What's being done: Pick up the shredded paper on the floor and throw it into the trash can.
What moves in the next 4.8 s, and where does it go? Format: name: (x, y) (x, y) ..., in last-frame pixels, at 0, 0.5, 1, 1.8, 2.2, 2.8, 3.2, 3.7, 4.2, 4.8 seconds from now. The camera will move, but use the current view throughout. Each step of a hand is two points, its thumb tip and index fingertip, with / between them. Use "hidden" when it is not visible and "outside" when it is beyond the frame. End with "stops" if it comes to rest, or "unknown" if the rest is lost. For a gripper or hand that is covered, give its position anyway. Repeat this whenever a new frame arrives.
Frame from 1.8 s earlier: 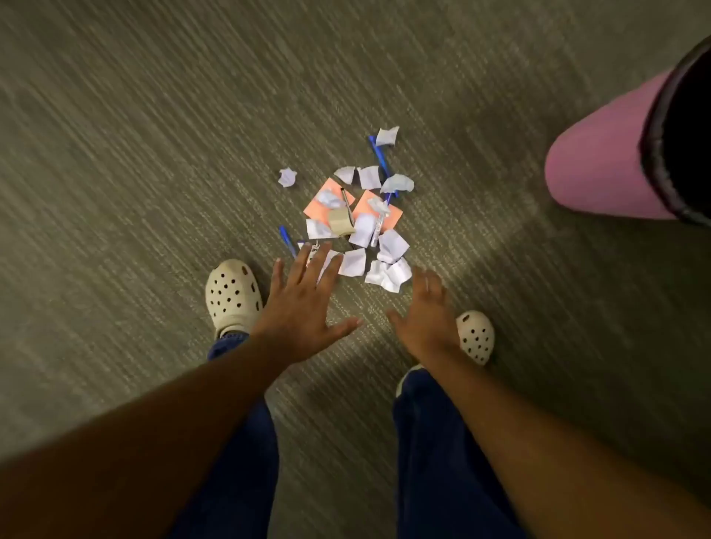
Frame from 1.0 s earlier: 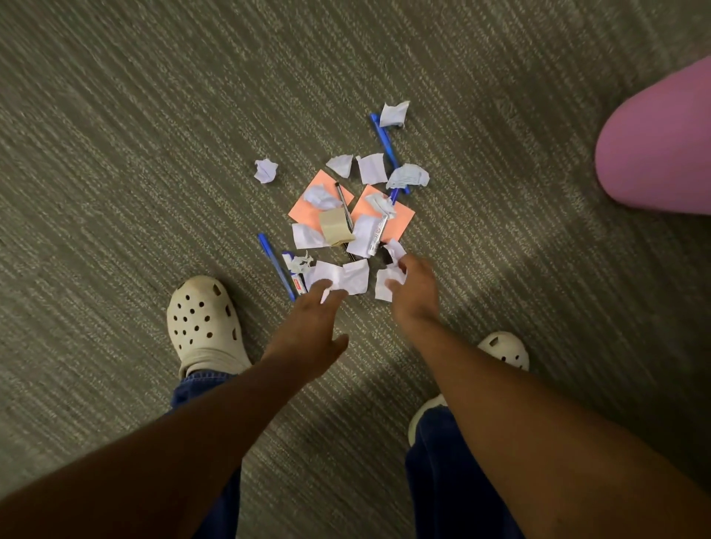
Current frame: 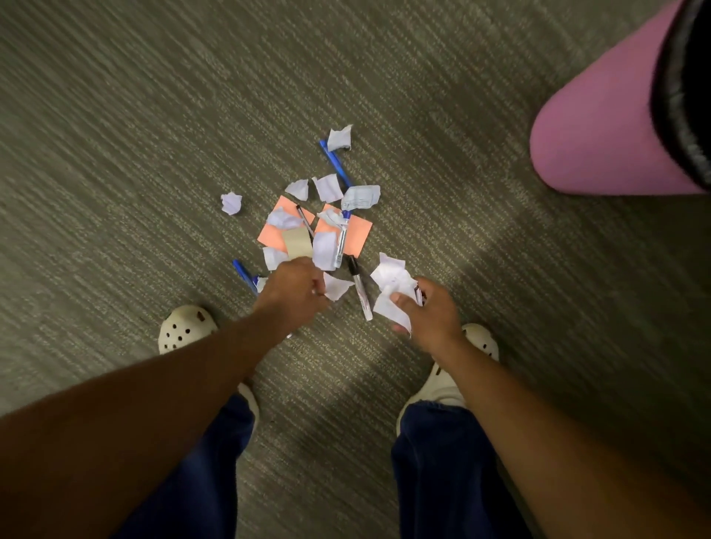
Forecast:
bunch of white paper scraps: (394, 289) (700, 186) outside hidden hidden hidden hidden hidden hidden hidden
white paper scrap: (336, 287) (634, 150) outside hidden hidden hidden hidden hidden hidden hidden
beige and white paper scraps: (297, 241) (297, 241) (297, 241) (297, 241) (297, 241) (297, 241) (301, 247) (314, 227) (314, 225) (306, 211)
crumpled white paper scraps: (361, 197) (361, 197) (361, 197) (361, 197) (350, 202) (305, 185) (307, 184) (332, 201) (353, 217) (360, 230)
left hand: (321, 300)/(319, 292) (604, 193)/(611, 183) outside (323, 252)/(310, 255) (274, 226)/(244, 178) (316, 249)/(288, 203) (300, 265)/(305, 208) (307, 231)/(311, 205) (313, 233)/(287, 210) (321, 222)/(282, 221)
right hand: (393, 294)/(394, 288) outside/(707, 194) outside (394, 244)/(388, 228) (369, 207)/(355, 181) (326, 206)/(297, 178) (327, 208)/(301, 188) (341, 206)/(330, 205) (343, 223)/(341, 219) (344, 237)/(347, 230)

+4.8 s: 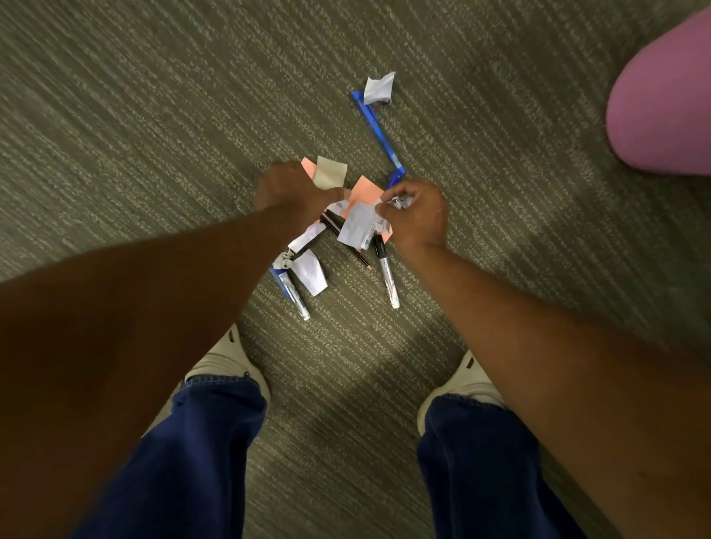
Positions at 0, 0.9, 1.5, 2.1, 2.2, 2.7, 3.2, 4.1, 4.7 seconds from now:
beige and white paper scraps: (330, 177) (341, 151) outside outside outside hidden hidden hidden hidden
crumpled white paper scraps: (398, 203) (436, 207) outside hidden hidden hidden hidden hidden hidden
bunch of white paper scraps: (357, 226) (357, 226) (357, 226) (357, 226) (357, 226) (357, 226) (354, 237) (297, 264) (343, 255)
torn white paper scraps: (307, 237) (307, 237) (307, 237) (307, 237) (307, 237) (307, 237) (316, 226) (304, 231) (319, 220)
left hand: (351, 191)/(303, 188) (357, 171)/(352, 166) outside outside outside/(703, 49) (297, 283)/(288, 257) (300, 239)/(308, 216) (283, 255)/(277, 243) (313, 224)/(312, 222)
right hand: (378, 210)/(382, 202) (425, 199)/(435, 191) outside outside outside (380, 275)/(371, 258) (381, 238)/(357, 215) (304, 272)/(299, 258) (343, 255)/(350, 244)

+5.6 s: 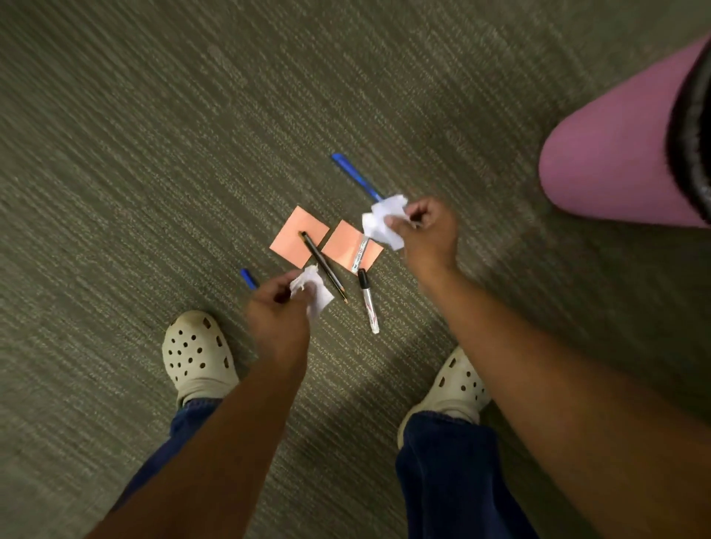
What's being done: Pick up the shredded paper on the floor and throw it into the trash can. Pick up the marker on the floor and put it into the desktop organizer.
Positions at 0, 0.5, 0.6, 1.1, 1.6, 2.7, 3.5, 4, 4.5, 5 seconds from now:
bunch of white paper scraps: (386, 220) outside outside outside hidden hidden hidden hidden hidden hidden
torn white paper scraps: (312, 289) (622, 245) outside outside hidden hidden hidden hidden hidden hidden
black-capped marker: (369, 301) (369, 301) (369, 301) (369, 301) (369, 301) (380, 226) hidden hidden hidden hidden
blue-capped marker: (361, 252) (361, 252) (361, 252) (361, 252) (361, 252) (370, 244) (586, 365) hidden hidden hidden
blue-capped marker with white clip: (285, 322) (285, 322) (285, 322) (285, 322) (285, 322) (296, 292) (486, 316) hidden hidden hidden
left hand: (310, 287)/(305, 276) (636, 242)/(646, 208) outside outside (348, 306)/(361, 308) (311, 314)/(301, 302) (472, 316)/(486, 368) unknown
right hand: (388, 223)/(405, 215) outside outside outside (455, 334)/(454, 336) (352, 236)/(377, 236) (504, 377)/(592, 508) unknown

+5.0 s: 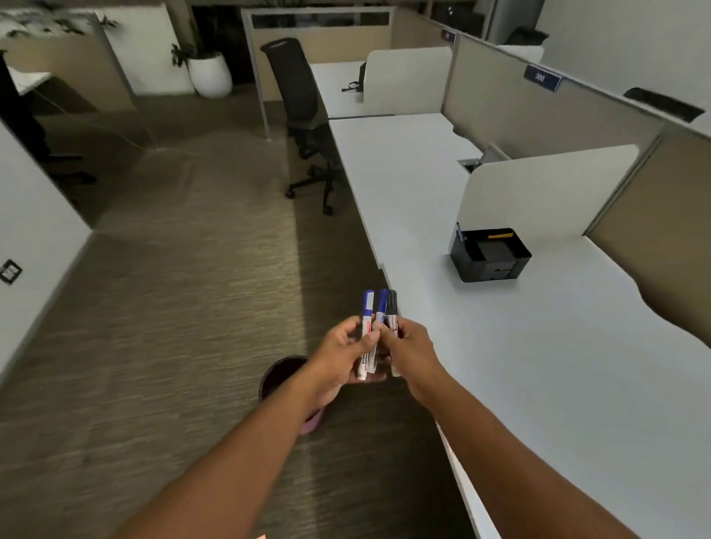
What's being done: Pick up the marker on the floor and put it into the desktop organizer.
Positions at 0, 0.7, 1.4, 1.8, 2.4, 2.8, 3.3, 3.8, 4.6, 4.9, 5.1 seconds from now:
black-capped marker: (393, 322) (425, 271) (484, 220) (474, 216) (484, 218) stops
blue-capped marker: (379, 326) (416, 267) (424, 249) (426, 261) (444, 247) (472, 236) (475, 221) (465, 231) stops
blue-capped marker with white clip: (366, 331) (408, 269) (415, 254) (417, 266) (436, 250) (441, 251) (420, 266) (438, 258) (483, 218) (479, 232) (479, 232)
left hand: (379, 331)/(383, 322) (419, 277)/(423, 268) (425, 256)/(425, 249) (428, 266)/(427, 259) (448, 250)/(445, 243) (451, 255)/(446, 249) (431, 266)/(428, 259) (447, 262)/(438, 249) (433, 270)/(417, 257) (427, 268)/(412, 257) (427, 265)/(413, 256)
right hand: (376, 322)/(367, 323) (420, 263)/(408, 271) (485, 216)/(486, 217) (477, 219)/(475, 222) (463, 227)/(459, 229) (475, 229)/(481, 223) (478, 220)/(477, 212) (453, 238)/(455, 236) (487, 211)/(495, 201) (493, 216)/(498, 214) (503, 227)/(502, 226)

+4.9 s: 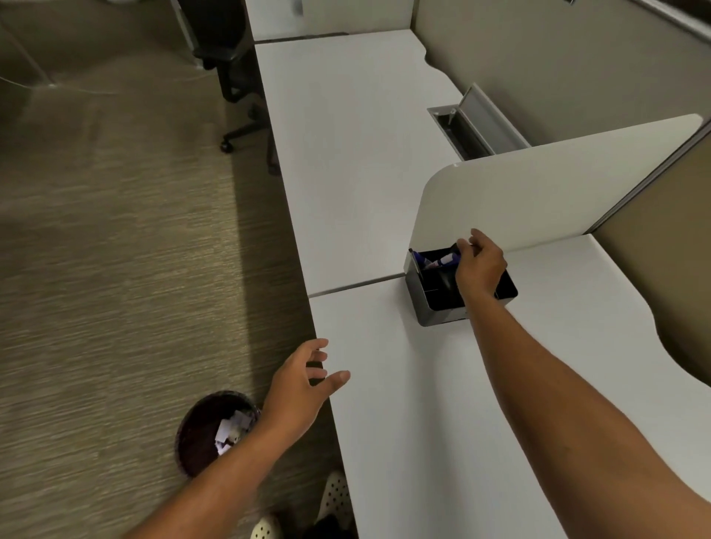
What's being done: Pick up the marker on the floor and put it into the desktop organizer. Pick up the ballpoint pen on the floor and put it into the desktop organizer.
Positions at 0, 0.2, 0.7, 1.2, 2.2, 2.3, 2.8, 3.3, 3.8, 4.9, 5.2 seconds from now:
left hand: (346, 368)/(327, 337) (347, 362)/(330, 335) (242, 372)/(232, 339) outside outside outside outside outside outside outside outside
right hand: (464, 243)/(473, 234) (477, 275)/(475, 269) (257, 377)/(270, 340) outside outside outside outside outside outside outside outside

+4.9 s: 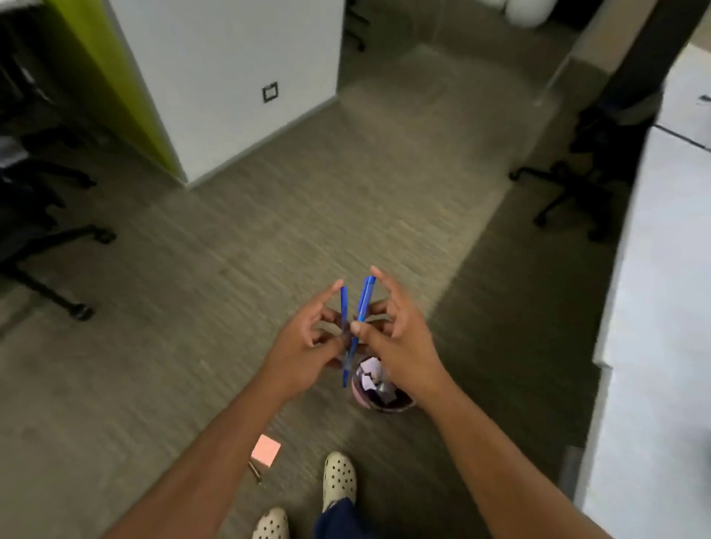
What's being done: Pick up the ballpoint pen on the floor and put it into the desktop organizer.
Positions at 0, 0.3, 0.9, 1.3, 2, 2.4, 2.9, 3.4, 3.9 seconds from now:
blue ballpoint pen: (360, 322) (472, 339) outside outside outside outside stops
translucent blue-capped ballpoint pen: (344, 331) (484, 351) outside outside outside outside outside outside outside
left hand: (343, 339)/(345, 285) (454, 345)/(477, 281) outside outside outside outside outside outside outside
right hand: (355, 328)/(371, 270) (471, 342)/(512, 280) outside outside outside outside outside outside outside

